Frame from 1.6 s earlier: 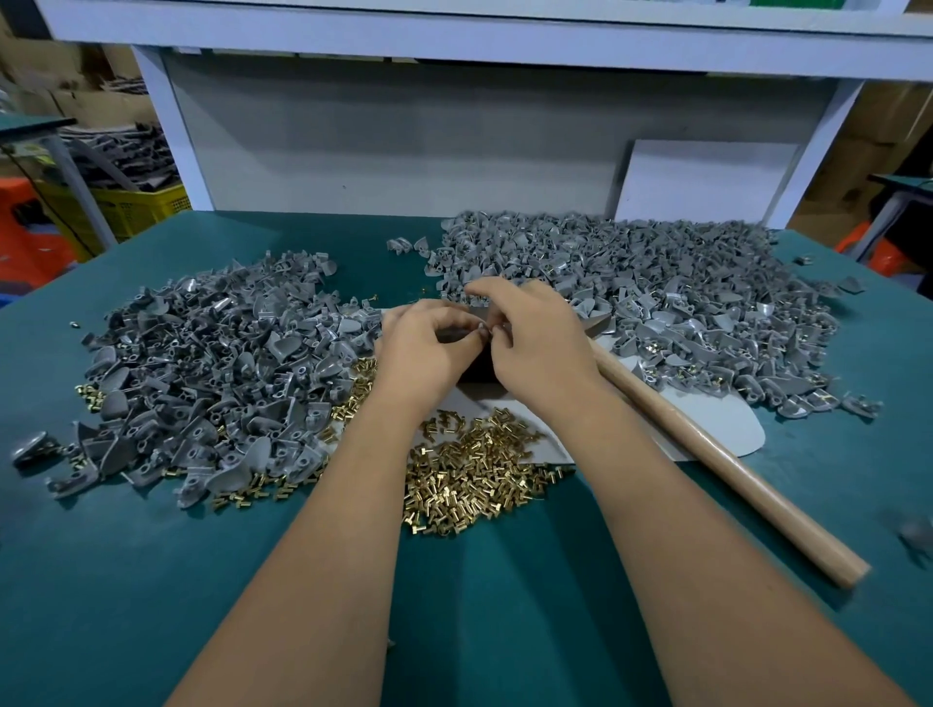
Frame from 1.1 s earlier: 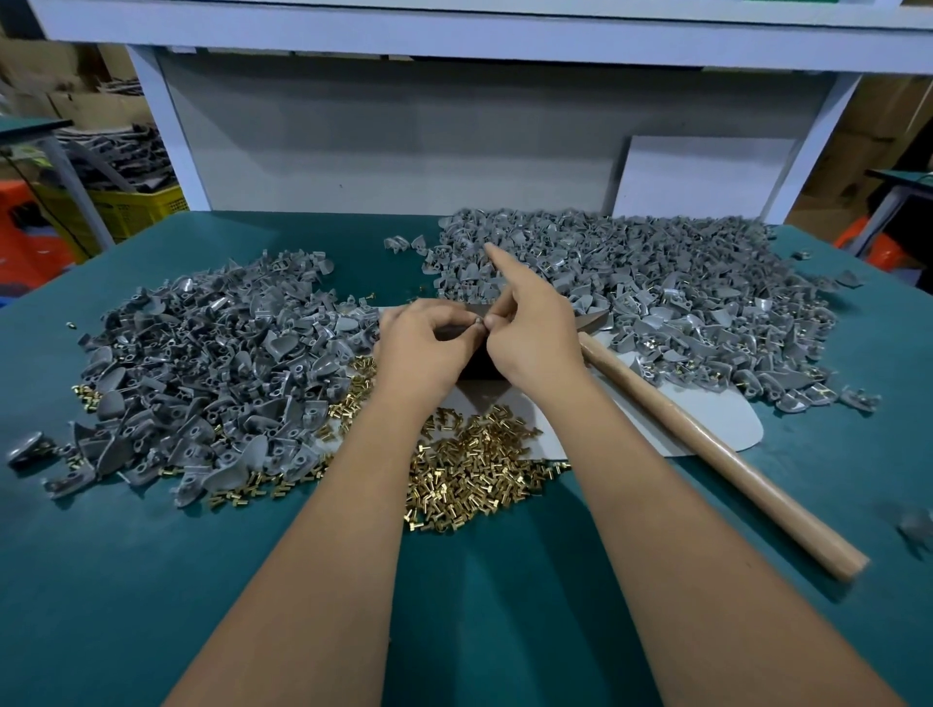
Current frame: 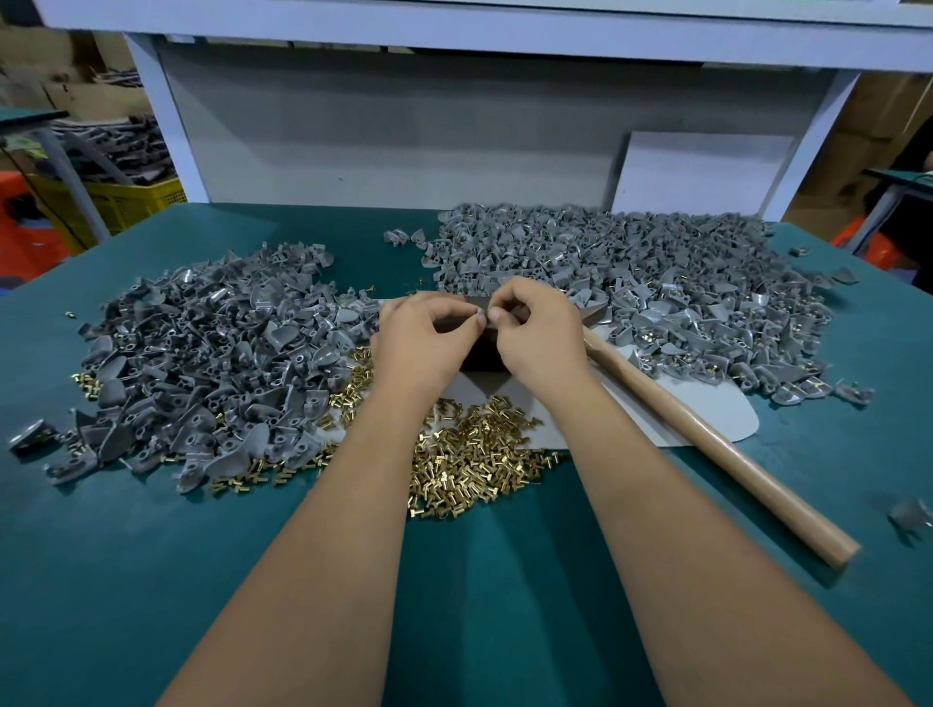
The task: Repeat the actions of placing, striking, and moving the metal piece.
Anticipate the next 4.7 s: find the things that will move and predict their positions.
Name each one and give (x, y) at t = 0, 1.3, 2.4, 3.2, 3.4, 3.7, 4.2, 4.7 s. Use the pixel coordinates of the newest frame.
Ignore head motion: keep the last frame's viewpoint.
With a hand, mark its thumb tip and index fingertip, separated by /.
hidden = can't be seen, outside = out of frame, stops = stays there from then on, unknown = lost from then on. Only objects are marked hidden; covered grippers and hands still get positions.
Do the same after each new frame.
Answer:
wooden-handled hammer: (695, 431) (695, 431) (682, 411) (679, 315) (668, 346) (673, 346) (681, 339) (668, 350)
right hand: (496, 311)/(490, 316) (493, 306)/(489, 315) (613, 367)/(628, 355) (590, 250)/(583, 195) (567, 300)/(540, 257) (566, 287)/(538, 227) (569, 278)/(542, 213) (568, 289)/(545, 216)

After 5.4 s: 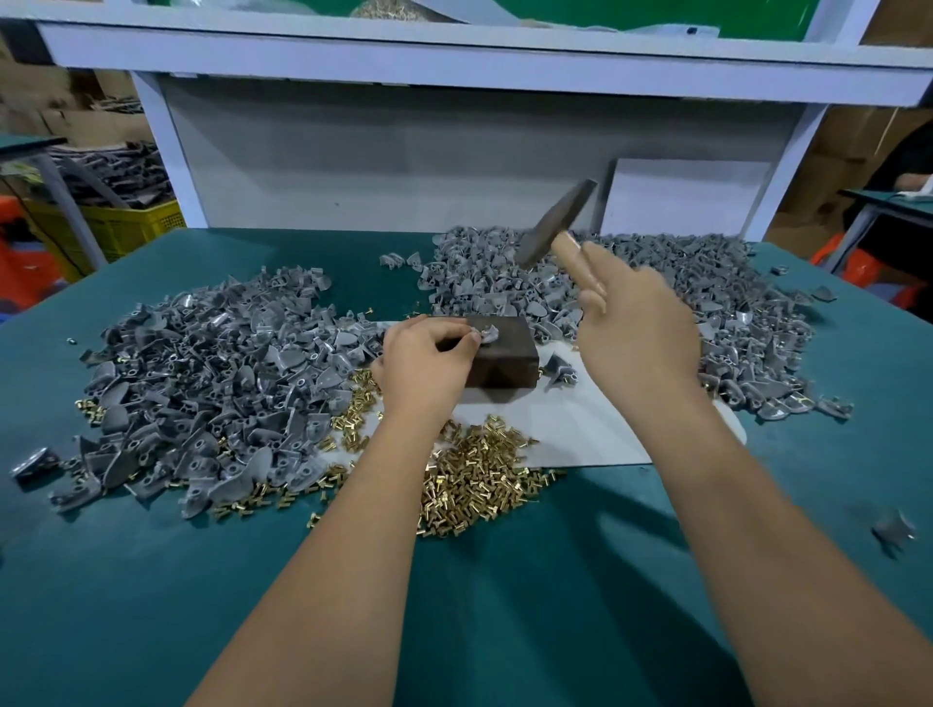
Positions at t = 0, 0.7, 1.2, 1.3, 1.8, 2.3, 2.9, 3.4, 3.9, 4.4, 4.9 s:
wooden-handled hammer: (644, 343) (673, 426) (677, 447) stops
small gray metal piece: (487, 334) (491, 338) (512, 340) (516, 344) hidden hidden hidden hidden hidden hidden hidden
left hand: (476, 325)/(477, 325) (481, 331)/(483, 328) (502, 331)/(504, 323) (508, 334)/(508, 330) (486, 327)/(494, 329) (367, 337)/(372, 318) (339, 363)/(358, 335) (430, 327)/(434, 308) (421, 343)/(449, 293) (406, 343)/(428, 305) (450, 349)/(456, 305)
right hand: (596, 285)/(585, 239) (601, 368)/(603, 369) (517, 347)/(516, 321) (521, 347)/(516, 331) (557, 298)/(598, 266) (425, 388)/(412, 384) (409, 411)/(396, 413) (480, 340)/(471, 335) (514, 339)/(496, 321) (522, 343)/(503, 325) (511, 349)/(490, 330)

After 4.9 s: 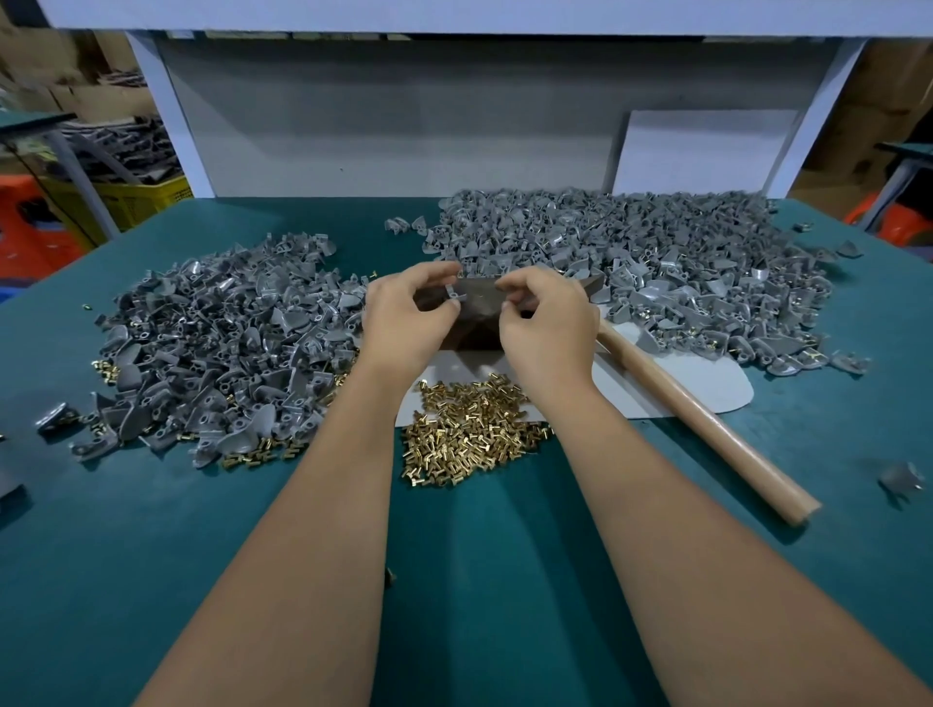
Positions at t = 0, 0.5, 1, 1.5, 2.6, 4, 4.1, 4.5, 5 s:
wooden-handled hammer: (685, 407) (685, 407) (685, 407) (685, 407) (685, 407) (685, 407) (685, 407) (685, 407) (667, 387)
small gray metal piece: (455, 294) (470, 305) (472, 304) (474, 303) (479, 295) (478, 299) (478, 299) (486, 298) (487, 302)
left hand: (451, 307)/(457, 263) (465, 306)/(465, 272) (460, 308)/(470, 276) (465, 309)/(469, 272) (475, 302)/(480, 274) (472, 302)/(481, 284) (472, 300)/(481, 284) (474, 300)/(481, 284) (477, 299)/(478, 294)
right hand: (512, 306)/(491, 286) (501, 299)/(482, 275) (482, 298)/(474, 253) (479, 296)/(472, 248) (480, 282)/(484, 294) (476, 290)/(477, 299) (476, 289)/(477, 299) (507, 267)/(489, 269) (606, 345)/(619, 338)

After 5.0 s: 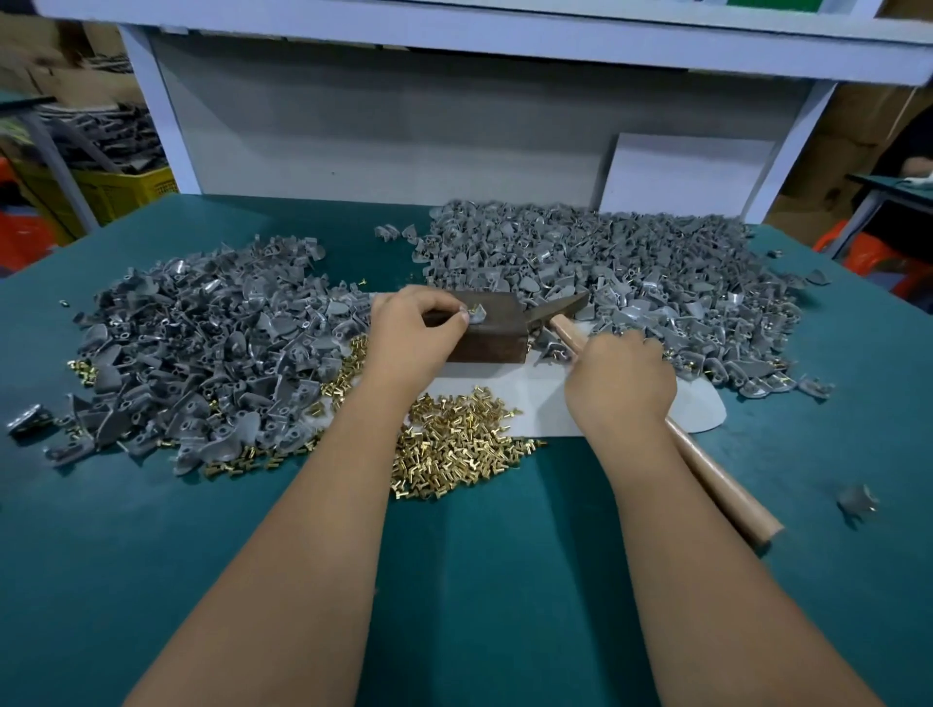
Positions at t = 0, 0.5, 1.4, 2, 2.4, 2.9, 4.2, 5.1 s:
wooden-handled hammer: (646, 405) (652, 336) (631, 324) (665, 400) (663, 410) (663, 410) (636, 314) (648, 318)
right hand: (589, 361)/(602, 354) (559, 281)/(542, 229) (550, 275)/(530, 210) (609, 343)/(598, 330) (477, 300)/(472, 299) (474, 299)/(469, 301) (553, 265)/(543, 221) (533, 277)/(496, 234)

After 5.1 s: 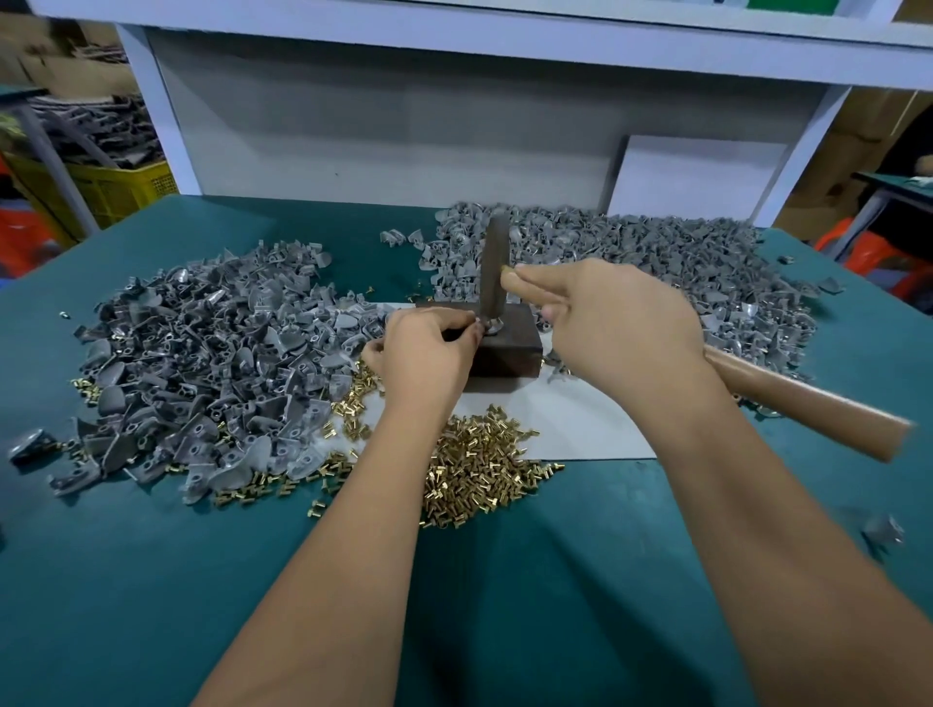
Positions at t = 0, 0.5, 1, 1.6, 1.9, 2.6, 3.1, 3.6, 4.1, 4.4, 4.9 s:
wooden-handled hammer: (679, 353) (673, 366) (692, 428) (680, 433) (680, 433) (680, 433) (683, 409) (678, 350) (660, 356) (682, 392) (651, 404)
left hand: (474, 311)/(472, 308) (474, 311)/(473, 310) (477, 310)/(485, 312) (473, 311)/(480, 313) (475, 312)/(480, 315) (479, 314)/(481, 319) (481, 318)/(487, 327) (482, 318)/(483, 318) stops
right hand: (552, 298)/(514, 253) (553, 314)/(515, 263) (628, 353)/(622, 355) (491, 301)/(491, 314) (497, 306)/(495, 319) (563, 304)/(557, 295) (610, 345)/(634, 332) (571, 293)/(532, 233) (561, 292)/(523, 226) (561, 316)/(521, 257) (609, 343)/(607, 338)

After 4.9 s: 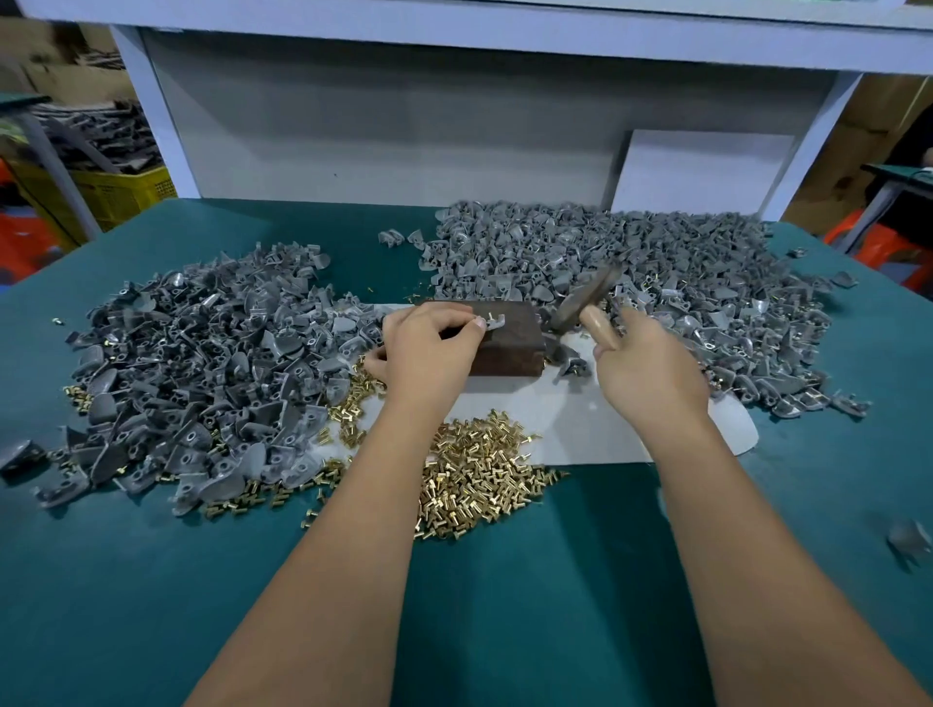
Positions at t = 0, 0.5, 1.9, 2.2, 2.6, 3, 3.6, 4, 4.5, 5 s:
wooden-handled hammer: (659, 408) (679, 430) stops
small gray metal piece: hidden hidden hidden hidden (400, 315) (455, 319) (452, 323) (472, 330) stops
left hand: (477, 311)/(485, 320) (484, 316)/(493, 324) (355, 365)/(367, 336) (342, 351)/(361, 334) (370, 310)/(380, 301) (435, 321)/(446, 309) (465, 317)/(462, 298) (461, 323)/(468, 297) (470, 324)/(475, 324) (469, 322)/(470, 319)
right hand: (613, 344)/(611, 338) (550, 323)/(562, 288) (428, 420)/(443, 411) (431, 414)/(441, 415) (432, 415)/(452, 414) (454, 379)/(467, 381) (502, 336)/(496, 337) (511, 332)/(501, 321) (485, 326)/(482, 261) (489, 314)/(447, 250)

